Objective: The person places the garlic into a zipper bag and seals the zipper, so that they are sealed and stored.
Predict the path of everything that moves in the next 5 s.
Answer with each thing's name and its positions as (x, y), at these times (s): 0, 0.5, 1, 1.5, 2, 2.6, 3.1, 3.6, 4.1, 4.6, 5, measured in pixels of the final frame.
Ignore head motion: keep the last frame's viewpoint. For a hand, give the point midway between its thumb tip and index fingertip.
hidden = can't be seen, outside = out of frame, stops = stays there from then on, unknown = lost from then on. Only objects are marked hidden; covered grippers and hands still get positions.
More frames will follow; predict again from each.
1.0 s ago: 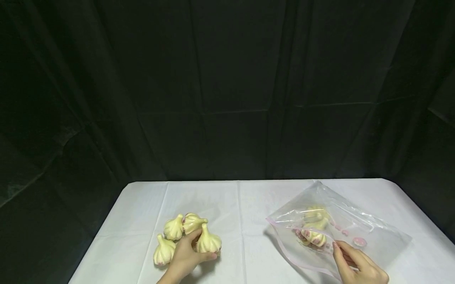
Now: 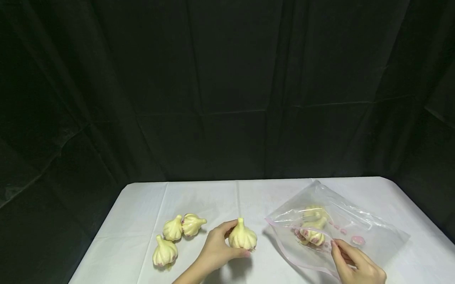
garlic bulb: (242, 237) (259, 236) (267, 236) (285, 239) (299, 248) (306, 249) (307, 246) (300, 241) (301, 240) stops
left hand: (252, 230) (268, 229) (277, 230) (294, 235) (308, 243) (314, 244) (315, 242) (306, 239) (308, 238) stops

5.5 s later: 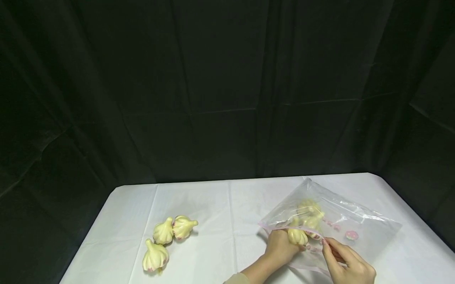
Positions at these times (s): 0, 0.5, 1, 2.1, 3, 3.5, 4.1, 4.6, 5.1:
left hand: (306, 236) (308, 238) (307, 241) (289, 242) (248, 227) (230, 226) (208, 228) (190, 226) (174, 225)

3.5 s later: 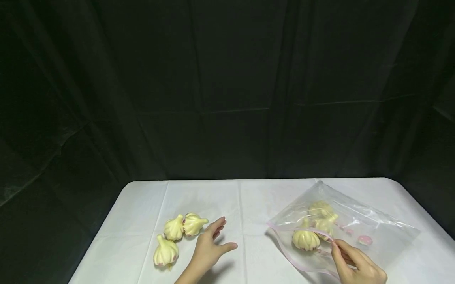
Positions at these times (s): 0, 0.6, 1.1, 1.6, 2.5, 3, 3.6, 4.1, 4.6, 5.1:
left hand: (239, 225) (218, 227) (199, 224) (184, 222) (174, 232) (178, 238) (179, 242) (180, 244) (178, 245) (181, 241)

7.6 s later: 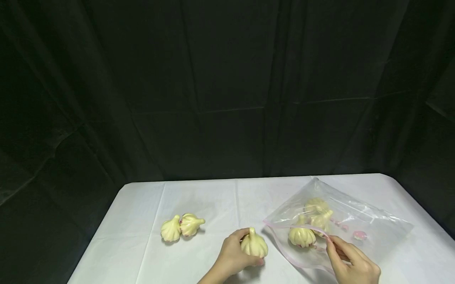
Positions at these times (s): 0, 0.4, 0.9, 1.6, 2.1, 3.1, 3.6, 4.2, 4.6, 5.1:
garlic bulb: (254, 245) (264, 246) (274, 245) (286, 246) (294, 249) (310, 248) (311, 246) (309, 245) (306, 244) (305, 242)
left hand: (264, 240) (274, 241) (283, 239) (295, 242) (303, 242) (319, 242) (321, 240) (319, 241) (317, 240) (315, 239)

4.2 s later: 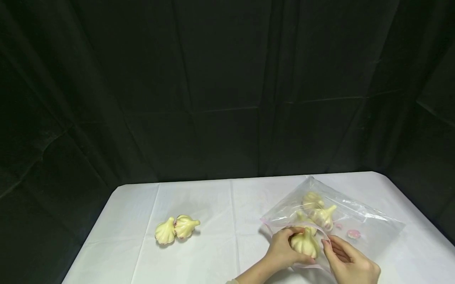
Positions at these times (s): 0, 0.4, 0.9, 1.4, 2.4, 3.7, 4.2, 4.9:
garlic bulb: (304, 245) (302, 243) (301, 241) (301, 240) (301, 238) (297, 239) stops
left hand: (314, 240) (313, 239) (310, 238) (310, 236) (311, 237) (279, 239) (248, 230) (187, 210)

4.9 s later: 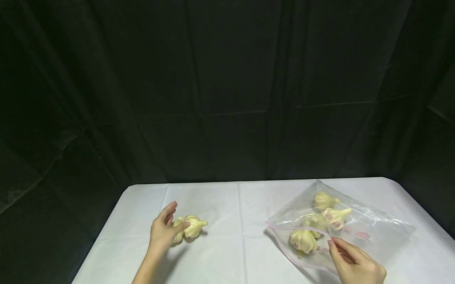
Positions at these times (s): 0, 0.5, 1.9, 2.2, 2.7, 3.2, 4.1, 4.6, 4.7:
garlic bulb: (176, 232) (176, 232) (170, 224) (172, 222) (183, 221) (197, 224) (221, 228) (243, 234) (246, 233)
left hand: (194, 209) (186, 219) (185, 219) (187, 217) (198, 217) (211, 219) (234, 224) (256, 229) (259, 230)

